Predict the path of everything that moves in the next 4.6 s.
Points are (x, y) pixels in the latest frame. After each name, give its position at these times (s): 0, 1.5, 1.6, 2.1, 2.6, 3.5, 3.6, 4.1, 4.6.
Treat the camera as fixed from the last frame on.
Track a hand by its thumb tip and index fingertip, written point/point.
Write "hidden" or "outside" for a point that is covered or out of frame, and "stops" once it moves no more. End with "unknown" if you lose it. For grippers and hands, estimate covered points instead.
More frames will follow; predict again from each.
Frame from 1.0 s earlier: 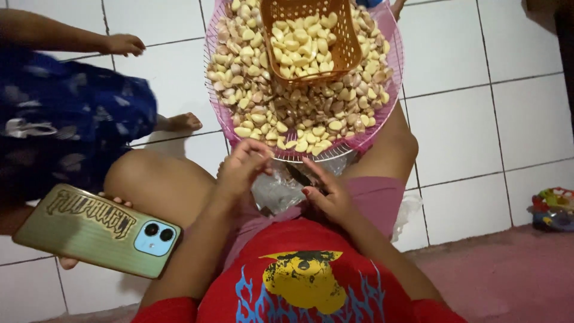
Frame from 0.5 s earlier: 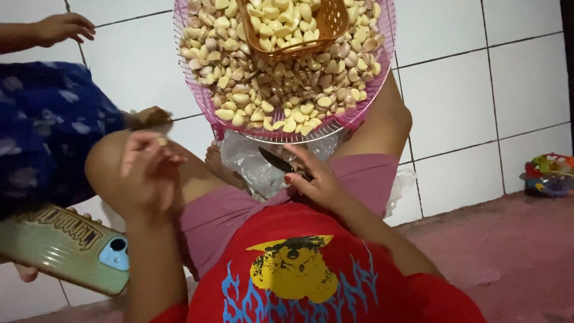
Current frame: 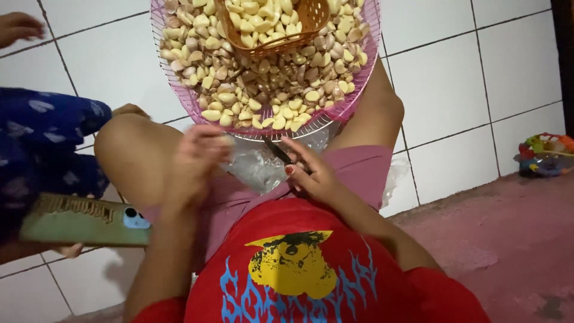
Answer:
small dark-bladed knife: (281, 154) (286, 153) (286, 153) (287, 151) (285, 152) (294, 153) (287, 152) (289, 158) hidden
garlic clove: (226, 141) (289, 146) (289, 147) (290, 151) (288, 151) (289, 148) (283, 153) (287, 149) (281, 162)
left hand: (205, 147)/(208, 132) (285, 152)/(281, 148) (286, 153)/(282, 149) (280, 155)/(276, 146) (279, 157)/(273, 150) (278, 150)/(283, 142) (277, 149)/(282, 142) (282, 152)/(288, 139) (277, 168)/(283, 158)
right hand: (292, 167)/(285, 140) (295, 164)/(293, 142) (294, 165)/(293, 144) (294, 165)/(296, 140) (292, 165)/(292, 149) (301, 154)/(298, 142) (296, 158)/(293, 146) (295, 162)/(290, 151) (294, 162)/(289, 156)

